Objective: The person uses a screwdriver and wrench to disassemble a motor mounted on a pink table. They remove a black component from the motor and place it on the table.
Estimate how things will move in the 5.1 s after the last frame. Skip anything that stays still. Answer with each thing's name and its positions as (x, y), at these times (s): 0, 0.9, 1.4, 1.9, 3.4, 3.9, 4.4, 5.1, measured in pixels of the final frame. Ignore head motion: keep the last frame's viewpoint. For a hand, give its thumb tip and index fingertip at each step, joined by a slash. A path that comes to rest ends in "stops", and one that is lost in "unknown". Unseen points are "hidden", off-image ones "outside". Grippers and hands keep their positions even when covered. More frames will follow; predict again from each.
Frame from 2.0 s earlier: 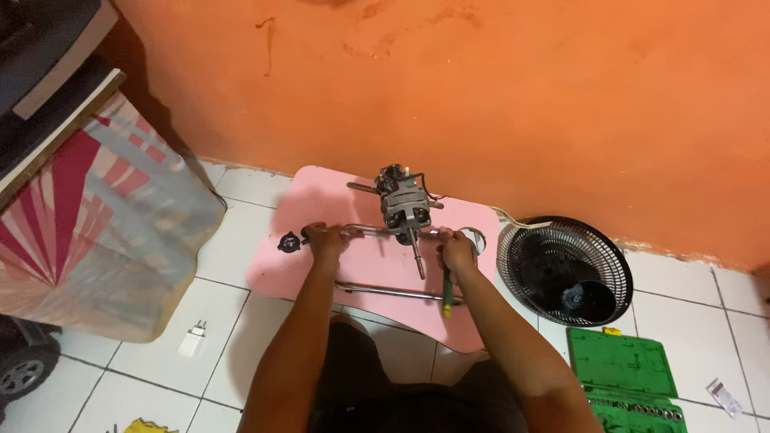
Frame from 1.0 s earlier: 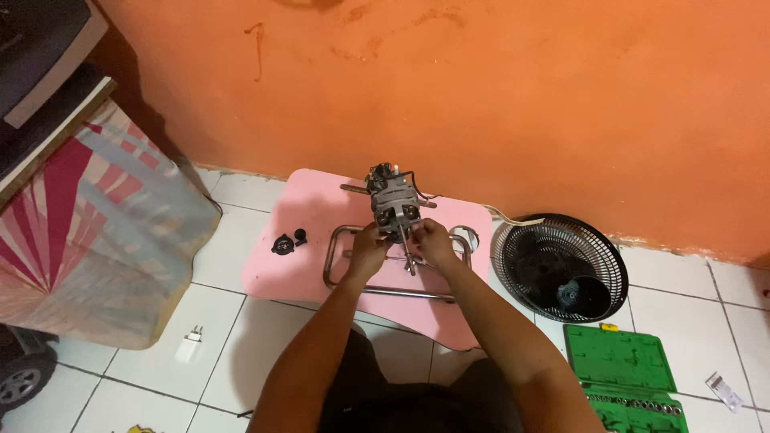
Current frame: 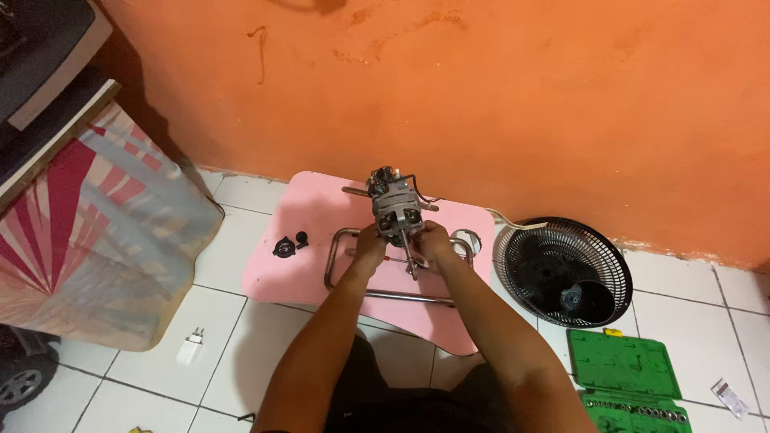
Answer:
left hand: (390, 231)/(392, 230) (388, 229)/(393, 219) (386, 234)/(391, 233) (398, 242)/(392, 238) (388, 233)/(393, 231) (385, 233)/(388, 231) (382, 227)/(388, 231) (358, 240)/(355, 241)
right hand: (413, 232)/(413, 230) (415, 231)/(414, 230) (421, 244)/(422, 240) (409, 265)/(403, 258) (391, 234)/(396, 226) (384, 240)/(393, 223) stops

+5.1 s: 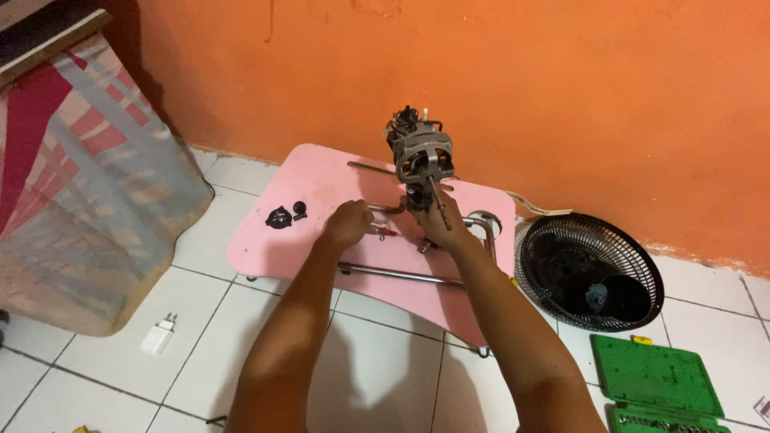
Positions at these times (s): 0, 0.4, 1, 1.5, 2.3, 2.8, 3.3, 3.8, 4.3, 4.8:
fan motor with black mounting bracket: (421, 152) (421, 151) (419, 150) (434, 151) (515, 154) (475, 159) (459, 184) (447, 198) (449, 194) (485, 131)
left hand: (368, 213)/(364, 216) (384, 213)/(378, 201) (400, 202)/(409, 188) (406, 196)/(404, 199) (380, 215)/(384, 209) (369, 226)/(379, 220) (365, 227)/(373, 217) (365, 223)/(370, 214) (378, 190)/(372, 179) (464, 174)/(449, 157)
right hand: (405, 200)/(413, 184) (403, 201)/(415, 182) (405, 198)/(409, 188) (407, 197)/(411, 192) (459, 191)/(460, 195) (472, 212)/(480, 215) (466, 226)/(495, 219) (452, 236)/(481, 220) (449, 231)/(476, 220) (457, 187)/(480, 186)

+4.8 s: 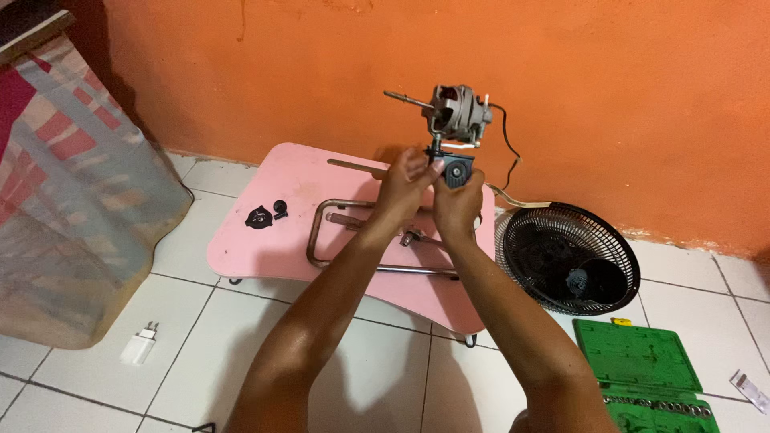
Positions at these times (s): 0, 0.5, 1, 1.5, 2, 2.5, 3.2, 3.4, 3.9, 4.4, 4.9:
fan motor with black mounting bracket: (456, 118) (411, 99) (399, 106) (399, 111) (381, 144) (388, 166) (365, 182) (369, 176) (392, 125) (415, 118) (398, 120)
left hand: (439, 163)/(425, 148) (386, 153)/(392, 146) (379, 158)/(385, 148) (364, 154)/(381, 149) (337, 172)/(360, 165) (345, 177)/(363, 165) (330, 162)/(353, 160) (327, 158)/(353, 158) (344, 148)/(368, 150) (397, 169)/(378, 141) (371, 170)/(365, 147)
right hand: (435, 177)/(458, 175) (408, 179)/(418, 158) (420, 154)/(426, 139) (411, 154)/(422, 143) (397, 189)/(412, 179) (411, 209)/(434, 179) (381, 235)/(409, 206) (392, 223)/(408, 201) (437, 146)/(437, 141) (440, 132)/(424, 142) (414, 168)/(417, 131)

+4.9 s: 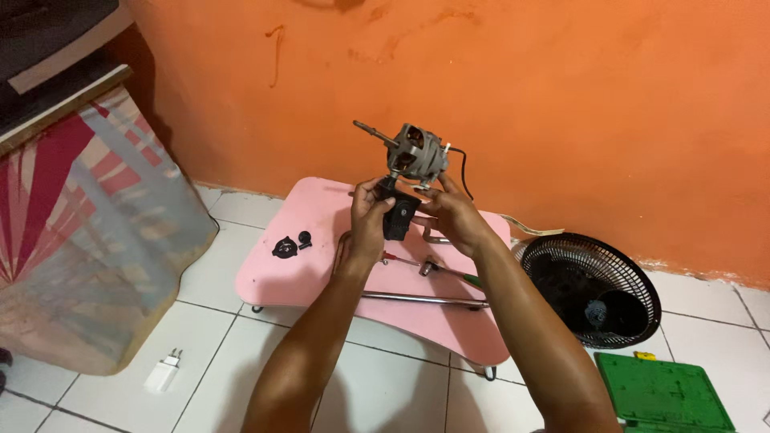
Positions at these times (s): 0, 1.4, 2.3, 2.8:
fan motor with black mounting bracket: (416, 156) (433, 168) (411, 185) (407, 178)
left hand: (390, 202)/(385, 180) (415, 242)/(411, 211) (409, 230)/(413, 223) (410, 226)/(412, 218)
right hand: (433, 201)/(434, 166) (427, 216)/(425, 187) (434, 224)/(422, 208) (428, 249)/(428, 249)

